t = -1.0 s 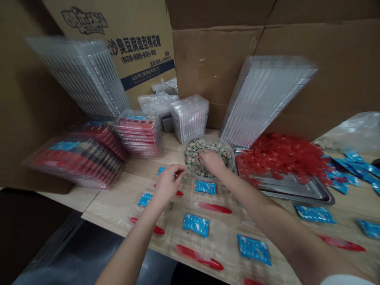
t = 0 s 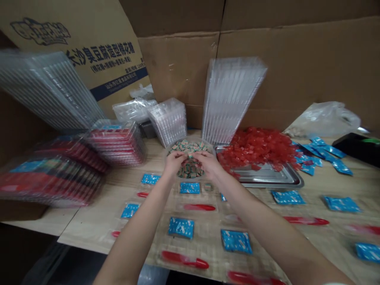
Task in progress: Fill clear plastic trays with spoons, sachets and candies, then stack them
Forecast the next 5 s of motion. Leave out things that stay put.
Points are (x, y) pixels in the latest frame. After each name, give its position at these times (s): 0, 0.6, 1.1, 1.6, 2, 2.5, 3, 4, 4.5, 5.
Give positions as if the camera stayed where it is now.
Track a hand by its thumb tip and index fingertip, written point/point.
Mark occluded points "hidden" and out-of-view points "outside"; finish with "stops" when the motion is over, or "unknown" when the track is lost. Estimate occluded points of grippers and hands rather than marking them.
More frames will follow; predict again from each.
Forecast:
small bunch of green-and-beige wrapped candies: (190, 155) (194, 157) (194, 159) (176, 158) (179, 157) (198, 163) (218, 170) (206, 231) (202, 229) (204, 227)
left hand: (188, 154)/(186, 156) (192, 156)/(191, 157) (192, 157)/(192, 159) (177, 156)/(175, 158) (181, 156)/(178, 157) (197, 160)/(194, 162) (218, 168)/(215, 169) (188, 239)/(191, 231) (192, 238)/(195, 230) (194, 235)/(196, 228)
right hand: (191, 152)/(192, 156) (196, 155)/(198, 155) (197, 157)/(195, 157) (189, 161)/(189, 158) (192, 155)/(190, 155) (199, 163)/(201, 162) (220, 167)/(221, 169) (207, 234)/(209, 232) (205, 229)/(205, 230) (215, 224)/(211, 224)

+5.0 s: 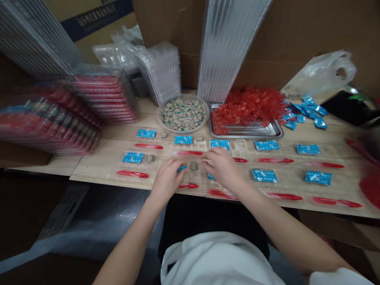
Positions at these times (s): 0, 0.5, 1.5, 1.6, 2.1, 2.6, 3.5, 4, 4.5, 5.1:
small bunch of green-and-beige wrapped candies: hidden hidden hidden (187, 110) (194, 112) (194, 111) (177, 108) (178, 109) (193, 108) (228, 130)
left hand: (186, 168)/(188, 164) (173, 139)/(177, 138) (185, 109)/(186, 110) (188, 110)/(188, 111) (194, 109)/(192, 110) (193, 108)/(191, 111) (180, 106)/(176, 108) (181, 106)/(175, 107) (195, 107)/(191, 108) (225, 133)/(221, 127)
right hand: (204, 160)/(201, 161) (197, 123)/(195, 124) (183, 112)/(187, 111) (187, 112)/(190, 111) (194, 112)/(197, 112) (194, 108)/(197, 109) (196, 106)/(195, 107) (191, 105)/(188, 107) (195, 107)/(195, 106) (232, 130)/(231, 130)

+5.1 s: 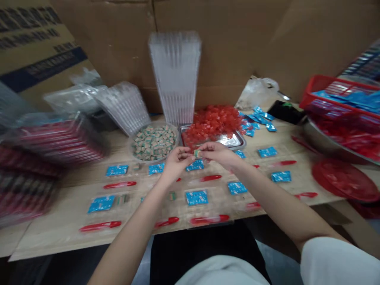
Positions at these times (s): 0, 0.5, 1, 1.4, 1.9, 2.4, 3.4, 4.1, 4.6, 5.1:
small bunch of green-and-beige wrapped candies: (197, 154) (211, 161) (210, 160) (216, 158) (216, 160) (211, 162) stops
left hand: (194, 158)/(190, 152) (206, 167)/(209, 162) (208, 165)/(209, 159) (215, 162)/(216, 155) (215, 159)/(215, 155) (204, 164)/(207, 161) (207, 162)/(210, 160) (207, 162)/(210, 162) (209, 164)/(211, 161) (210, 164)/(212, 161)
right hand: (200, 154)/(199, 153) (216, 161)/(213, 161) (215, 158)/(213, 158) (219, 160)/(217, 156) (219, 160)/(216, 157) (217, 160)/(213, 161) (218, 160)/(215, 160) (215, 162)/(212, 161) stops

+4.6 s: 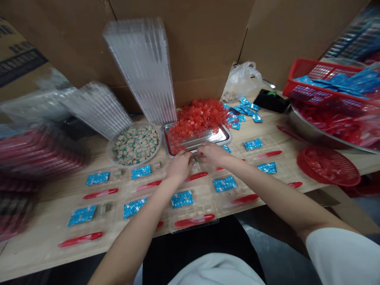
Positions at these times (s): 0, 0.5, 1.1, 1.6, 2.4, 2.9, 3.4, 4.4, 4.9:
small bunch of green-and-beige wrapped candies: hidden hidden hidden hidden (139, 135) (138, 139) (136, 142) (118, 139) (118, 140)
left hand: (192, 161)/(194, 158) (193, 162)/(195, 158) (190, 161)/(193, 159) (135, 156)/(138, 152) (143, 138)/(144, 135) (141, 141)/(140, 139) (142, 142)/(140, 140) (122, 137)/(118, 137) (122, 138)/(120, 139)
right hand: (200, 157)/(199, 157) (199, 159)/(198, 157) (200, 156)/(198, 156) (162, 141)/(161, 142) (144, 137)/(143, 134) (143, 137)/(143, 137) (141, 134)/(140, 135) (143, 131)/(143, 134) (147, 143)/(146, 145)

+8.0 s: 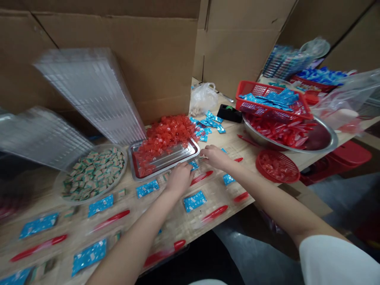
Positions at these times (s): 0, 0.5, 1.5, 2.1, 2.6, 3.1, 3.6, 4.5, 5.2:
small bunch of green-and-beige wrapped candies: hidden hidden hidden (102, 165) (97, 171) (98, 168) (80, 174) (95, 170) (182, 182)
left hand: (193, 172)/(193, 170) (118, 169)/(122, 165) (92, 180)/(96, 173) (98, 168)/(97, 168) (99, 168)/(97, 170) (92, 168)/(93, 169) (83, 173)/(81, 173) (93, 170)/(91, 171) (183, 184)/(178, 182)
right hand: (203, 160)/(200, 158) (189, 148)/(185, 149) (114, 162)/(111, 162) (105, 162)/(102, 162) (102, 160)/(99, 162) (99, 166)/(99, 166) (96, 156)/(94, 158) (95, 168)/(98, 167) (184, 188)/(177, 180)

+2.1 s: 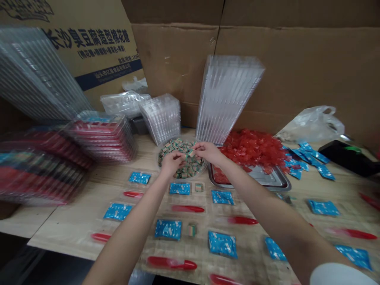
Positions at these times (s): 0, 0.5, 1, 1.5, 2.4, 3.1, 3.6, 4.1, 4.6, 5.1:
small bunch of green-and-beige wrapped candies: (190, 154) (187, 158) (188, 156) (173, 154) (193, 158) (296, 226) (312, 246) (348, 269) (337, 266) (320, 253)
left hand: (187, 156)/(186, 156) (190, 157)/(187, 158) (187, 155)/(185, 155) (176, 154)/(173, 153) (192, 158)/(189, 158) (301, 229)/(289, 222) (318, 249)/(303, 237) (350, 272)/(332, 257) (338, 267)/(317, 248) (306, 259)/(305, 252)
right hand: (193, 153)/(190, 152) (192, 151)/(189, 151) (188, 155)/(186, 154) (183, 144)/(180, 145) (193, 157)/(195, 157) (296, 235)/(286, 218) (314, 255)/(303, 237) (352, 280)/(337, 254) (344, 271)/(333, 264) (325, 260)/(313, 251)

